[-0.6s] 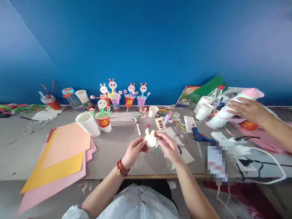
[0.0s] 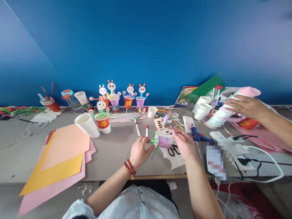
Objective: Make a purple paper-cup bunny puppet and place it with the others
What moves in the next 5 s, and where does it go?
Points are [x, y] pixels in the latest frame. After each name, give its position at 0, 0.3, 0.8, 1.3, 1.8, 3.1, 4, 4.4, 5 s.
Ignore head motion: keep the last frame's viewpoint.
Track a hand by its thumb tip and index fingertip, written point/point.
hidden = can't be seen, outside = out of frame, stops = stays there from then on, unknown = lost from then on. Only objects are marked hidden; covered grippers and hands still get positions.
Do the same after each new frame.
white paper bunny face cutout: [170, 133] [174, 135] [161, 149] [148, 153] [152, 149] [150, 149] [163, 146] [161, 142] [144, 133]
purple paper cup with green straws: [164, 142] [164, 142] [152, 149] [145, 151] [145, 150] [137, 154] [137, 152] [138, 154] [140, 163]
left hand: [154, 145]/[152, 143] [158, 143]/[157, 143] [140, 145]/[145, 146] [139, 150]/[140, 148] [134, 145]/[135, 146] [135, 135]/[137, 136] [129, 131]/[137, 134] [135, 134]/[143, 133] [143, 140]/[145, 142]
right hand: [172, 133]/[174, 134] [179, 136]/[180, 136] [164, 144]/[165, 145] [153, 151]/[155, 152] [156, 147]/[157, 147] [153, 147]/[155, 147] [168, 142]/[168, 144] [165, 140]/[166, 141] [149, 130]/[149, 129]

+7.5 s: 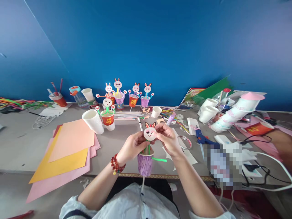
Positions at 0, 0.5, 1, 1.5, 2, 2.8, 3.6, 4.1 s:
white paper bunny face cutout: [150, 133] [158, 129] [149, 134] [148, 133] [147, 133] [149, 134] [156, 130] [152, 127]
purple paper cup with green straws: [145, 164] [145, 162] [145, 163] [145, 164] [144, 161] [145, 161] [145, 153] [141, 149]
left hand: [151, 142]/[152, 137] [151, 139]/[149, 138] [151, 140]/[151, 136] [151, 141]/[151, 135] [150, 138]/[150, 136] [151, 140]/[150, 141] [130, 133]/[129, 123] [143, 151]/[144, 139]
right hand: [154, 133]/[155, 130] [160, 129]/[163, 126] [152, 133]/[153, 131] [151, 133]/[153, 132] [151, 134]/[152, 132] [147, 135]/[147, 134] [154, 131]/[152, 128] [148, 134]/[146, 132]

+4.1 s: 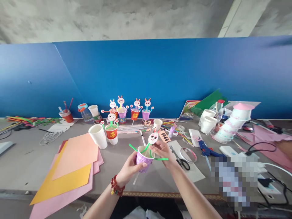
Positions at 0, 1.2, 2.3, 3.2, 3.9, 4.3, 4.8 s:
left hand: [145, 162]/[146, 151] [136, 151]/[137, 153] [136, 152]/[137, 151] [136, 153]/[137, 152] [136, 154]/[138, 153] [136, 154]/[138, 152] [141, 161]/[142, 148]
right hand: [149, 144]/[148, 143] [145, 149]/[146, 149] [146, 146]/[147, 146] [146, 147]/[147, 148] [146, 148]/[148, 148] [146, 148]/[146, 148] [143, 148]/[144, 147]

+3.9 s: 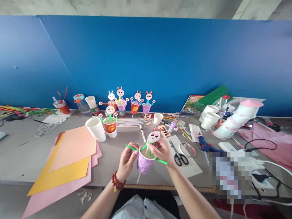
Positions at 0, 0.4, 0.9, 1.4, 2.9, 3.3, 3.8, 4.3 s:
white paper bunny face cutout: [154, 136] [153, 137] [150, 137] [143, 134] [149, 136] [150, 137] [151, 135] [147, 134]
purple paper cup with green straws: [146, 161] [145, 159] [143, 158] [139, 157] [143, 156] [142, 155] [143, 159] [142, 159]
left hand: [136, 150]/[139, 150] [136, 150]/[138, 148] [141, 157]/[143, 144] [139, 155]/[137, 142] [147, 159]/[142, 145] [144, 157]/[145, 146] [143, 161]/[142, 144] [142, 157]/[140, 143]
right hand: [147, 144]/[149, 145] [147, 144]/[147, 144] [144, 145]/[145, 144] [153, 155]/[151, 154] [146, 143]/[147, 147] [146, 141]/[148, 147] [146, 144]/[145, 143] [145, 146]/[143, 143]

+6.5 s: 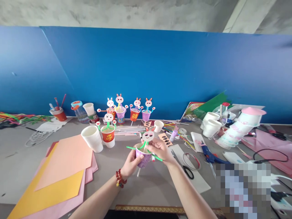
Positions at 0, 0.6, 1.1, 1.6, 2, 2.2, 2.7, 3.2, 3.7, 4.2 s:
white paper bunny face cutout: [148, 136] [147, 133] [145, 133] [148, 135] [146, 134] [144, 132] [144, 129] [147, 129] [149, 134] [153, 137]
left hand: [142, 155]/[144, 144] [141, 153]/[140, 140] [139, 151]/[136, 139] [139, 153]/[136, 139] [139, 152]/[136, 139] [139, 151]/[137, 138] [132, 145]/[138, 140] [134, 145]/[133, 142] [138, 149]/[136, 144] [135, 147]/[135, 146]
right hand: [146, 147]/[142, 143] [148, 144]/[143, 144] [154, 149]/[145, 146] [149, 152]/[146, 147] [148, 149]/[145, 147] [147, 147]/[143, 145] [149, 144]/[145, 141] [152, 143]/[148, 142] [148, 143]/[150, 148] [150, 144]/[149, 145]

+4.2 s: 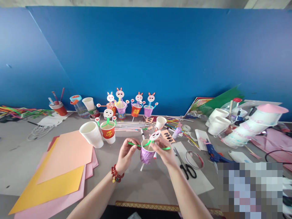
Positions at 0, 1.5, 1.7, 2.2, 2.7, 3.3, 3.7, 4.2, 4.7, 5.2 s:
white paper bunny face cutout: [155, 136] [145, 134] [145, 134] [145, 134] [144, 133] [143, 134] [144, 135] [145, 136] [147, 139] [148, 138]
purple paper cup with green straws: [147, 153] [144, 158] [145, 158] [145, 158] [144, 157] [144, 158] [146, 159] [142, 159] [142, 160] [146, 162]
left hand: [136, 145]/[136, 145] [139, 143]/[143, 147] [139, 143]/[141, 148] [141, 143]/[144, 146] [140, 142]/[141, 145] [139, 143]/[140, 147] [140, 144]/[141, 147] [134, 139]/[138, 140] [135, 142]/[139, 142] [147, 155]/[142, 139]
right hand: [151, 143]/[150, 143] [144, 143]/[143, 144] [144, 143]/[145, 146] [144, 143]/[145, 145] [146, 139]/[145, 142] [149, 145]/[147, 144] [149, 145]/[146, 146] [148, 148]/[146, 150] [147, 151]/[145, 152] [151, 152]/[149, 151]

